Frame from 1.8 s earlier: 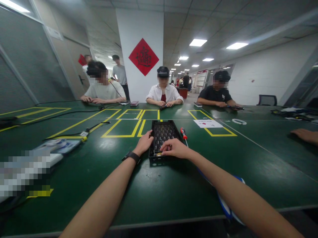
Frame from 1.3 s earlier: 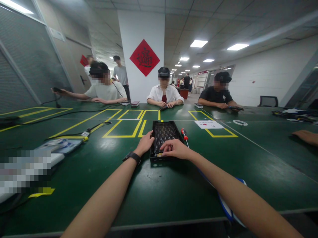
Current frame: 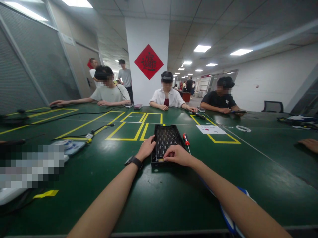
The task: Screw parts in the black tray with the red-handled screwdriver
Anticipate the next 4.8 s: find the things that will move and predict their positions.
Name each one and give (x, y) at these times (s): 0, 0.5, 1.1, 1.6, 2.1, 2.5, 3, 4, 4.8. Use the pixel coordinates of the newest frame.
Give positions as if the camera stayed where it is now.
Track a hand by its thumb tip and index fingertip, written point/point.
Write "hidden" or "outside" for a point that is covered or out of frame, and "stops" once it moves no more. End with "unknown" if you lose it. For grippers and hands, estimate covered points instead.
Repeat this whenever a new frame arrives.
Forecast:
small metal strip: (161, 160) (162, 159) (162, 160) (163, 161) (163, 161) (163, 161) (163, 161) (163, 162) (168, 159)
right hand: (165, 159)/(164, 158) (165, 160)/(164, 158) (165, 160)/(164, 158) (166, 160)/(164, 158) (166, 160)/(164, 158) (165, 160)/(164, 158) (165, 160)/(164, 158) (165, 160)/(165, 158) (166, 147)/(165, 145)

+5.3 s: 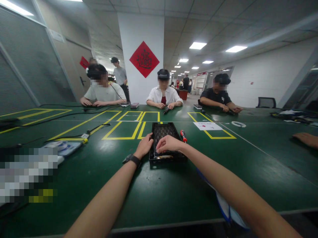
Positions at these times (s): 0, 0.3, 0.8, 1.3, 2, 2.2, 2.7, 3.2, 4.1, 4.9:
red-handled screwdriver: (184, 137) (184, 137) (184, 137) (179, 133) (172, 127) (170, 127) (169, 126) (168, 126) (165, 125) (169, 128)
left hand: (152, 140)/(153, 133) (151, 140)/(153, 133) (151, 140)/(153, 133) (152, 141)/(153, 133) (158, 140)/(160, 137) (157, 145)/(161, 143) (159, 144)/(162, 142) (160, 146)/(162, 146) stops
right hand: (158, 152)/(157, 150) (158, 155)/(157, 154) (157, 156)/(156, 156) (178, 136)/(178, 136) (168, 130)/(166, 134) (166, 134)/(163, 137) (165, 133)/(162, 138) (165, 135)/(160, 136) stops

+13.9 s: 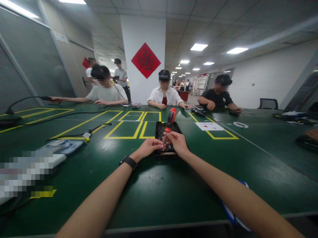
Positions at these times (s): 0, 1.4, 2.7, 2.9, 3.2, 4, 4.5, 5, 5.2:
right hand: (167, 135)/(164, 135) (166, 137)/(162, 135) (165, 139)/(166, 135) (167, 136)/(167, 130) (171, 133)/(168, 129) (172, 132)/(168, 128) stops

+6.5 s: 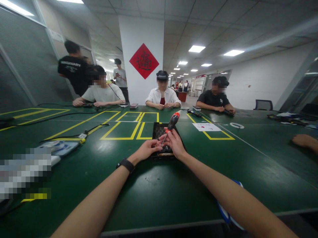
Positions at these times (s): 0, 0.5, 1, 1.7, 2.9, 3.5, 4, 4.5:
red-handled screwdriver: (169, 129) (168, 129) (168, 128) (167, 129) (167, 129) (169, 129) (170, 128) (182, 127)
left hand: (162, 148)/(161, 149) (162, 149)/(160, 149) (162, 148)/(162, 150) (161, 148)/(162, 151) (162, 149)/(160, 147) (162, 149)/(161, 148) (163, 148)/(161, 148) (154, 135)/(155, 134)
right hand: (170, 132)/(166, 129) (170, 133)/(165, 129) (169, 133)/(166, 131) (169, 133)/(165, 130) (167, 134)/(166, 131) (169, 133)/(165, 130) (170, 132)/(166, 129) (182, 127)/(177, 129)

